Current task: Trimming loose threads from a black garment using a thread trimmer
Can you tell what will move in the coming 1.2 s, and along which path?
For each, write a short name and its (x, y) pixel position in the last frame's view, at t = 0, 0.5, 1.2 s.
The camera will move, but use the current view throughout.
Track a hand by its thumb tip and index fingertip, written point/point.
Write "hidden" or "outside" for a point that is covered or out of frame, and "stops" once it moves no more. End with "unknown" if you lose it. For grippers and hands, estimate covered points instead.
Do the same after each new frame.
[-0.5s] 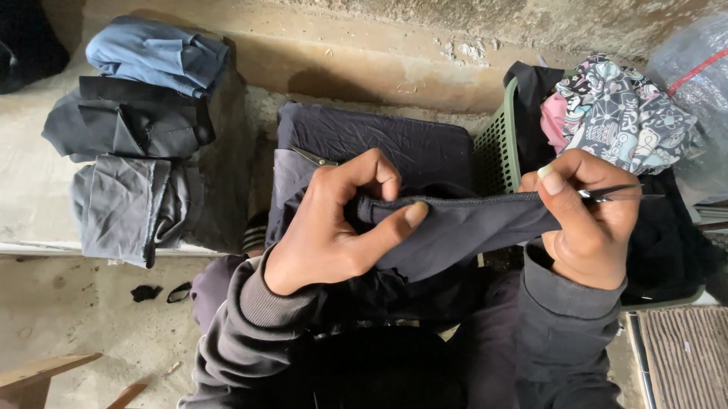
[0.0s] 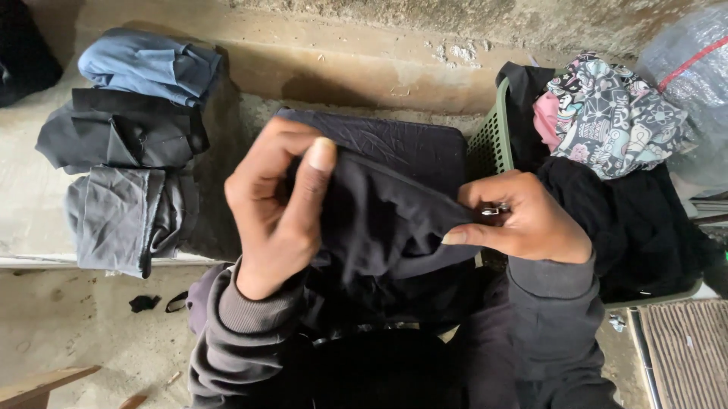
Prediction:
black garment: (381, 233) (369, 221) (405, 259)
metal thread trimmer: (494, 210) (491, 171) (467, 188)
left hand: (321, 145)/(328, 167) (262, 100)/(264, 132) (414, 200)/(424, 195)
right hand: (446, 236)/(483, 231) (442, 193)/(464, 183) (426, 207)/(440, 200)

